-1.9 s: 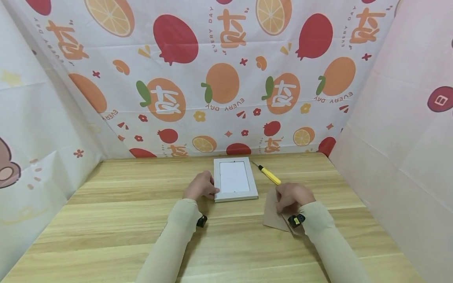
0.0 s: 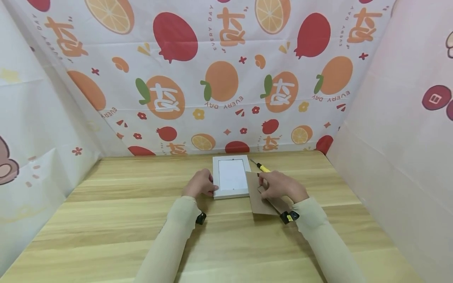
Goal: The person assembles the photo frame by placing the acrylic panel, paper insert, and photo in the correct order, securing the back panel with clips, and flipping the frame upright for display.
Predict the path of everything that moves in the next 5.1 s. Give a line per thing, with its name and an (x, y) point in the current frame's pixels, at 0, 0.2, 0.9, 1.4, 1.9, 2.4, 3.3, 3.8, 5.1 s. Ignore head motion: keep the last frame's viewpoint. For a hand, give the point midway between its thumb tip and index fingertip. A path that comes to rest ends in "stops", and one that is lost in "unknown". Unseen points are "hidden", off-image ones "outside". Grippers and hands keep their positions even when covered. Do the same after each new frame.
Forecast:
brown cardboard back panel with stand: (260, 194) (259, 195) (256, 194) (254, 193) (251, 191) (241, 185) (233, 181) (233, 180) (232, 177)
right hand: (250, 193) (247, 192) (244, 191) (242, 191) (239, 189) (229, 184) (223, 181) (222, 180) (221, 176)

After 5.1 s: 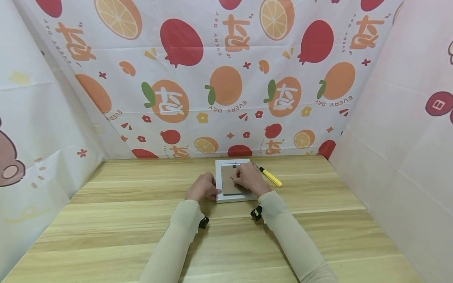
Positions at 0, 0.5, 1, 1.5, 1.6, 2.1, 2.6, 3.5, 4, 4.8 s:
yellow-handled screwdriver: (270, 176) (270, 176) (270, 176) (270, 176) (270, 176) (270, 176) (270, 176) (270, 176) (270, 176) (263, 169)
right hand: (224, 180) (224, 179) (224, 178) (224, 178) (223, 178) (224, 179) (224, 179) (222, 180) (230, 174) (252, 174)

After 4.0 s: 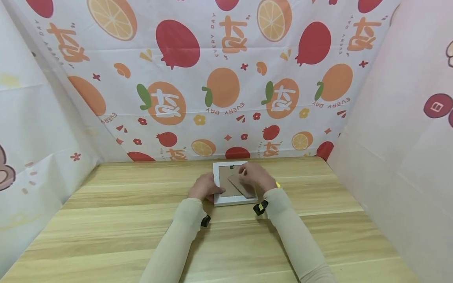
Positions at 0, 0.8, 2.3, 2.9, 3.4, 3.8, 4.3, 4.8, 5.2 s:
yellow-handled screwdriver: (277, 184) (263, 174) (245, 158) stops
right hand: (228, 177) (250, 176) (233, 157) stops

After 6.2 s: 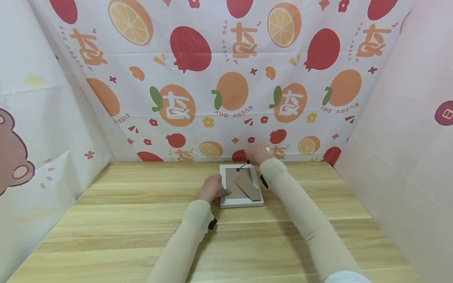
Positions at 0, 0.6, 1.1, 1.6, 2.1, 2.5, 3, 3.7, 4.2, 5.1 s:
yellow-handled screwdriver: (251, 160) (251, 161) (251, 161) (242, 165) (238, 168) (239, 169) (240, 170) stops
right hand: (241, 161) (240, 163) (240, 164) (227, 170) (226, 172) (225, 174) stops

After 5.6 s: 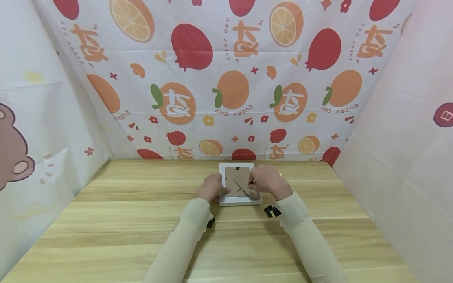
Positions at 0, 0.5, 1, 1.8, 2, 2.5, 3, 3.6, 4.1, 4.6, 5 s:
yellow-handled screwdriver: (256, 182) (256, 184) (253, 187) (253, 188) (254, 188) (253, 188) (252, 187) (252, 188) (258, 182) (259, 181) (266, 178)
right hand: (238, 189) (242, 191) (245, 190) (242, 189) (242, 188) (241, 189) (241, 190) (241, 189) (245, 189) (246, 186) (257, 182)

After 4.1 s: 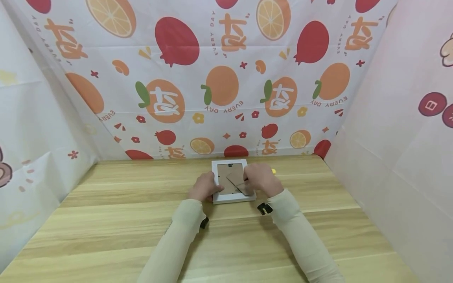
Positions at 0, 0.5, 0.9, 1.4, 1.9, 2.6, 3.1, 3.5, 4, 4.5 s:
yellow-handled screwdriver: (251, 178) (252, 178) (259, 174) (273, 183) (274, 185) stops
right hand: (238, 186) (240, 183) (250, 178) (260, 181) (261, 182) (262, 183) (262, 182) (255, 178) (239, 185) (237, 187)

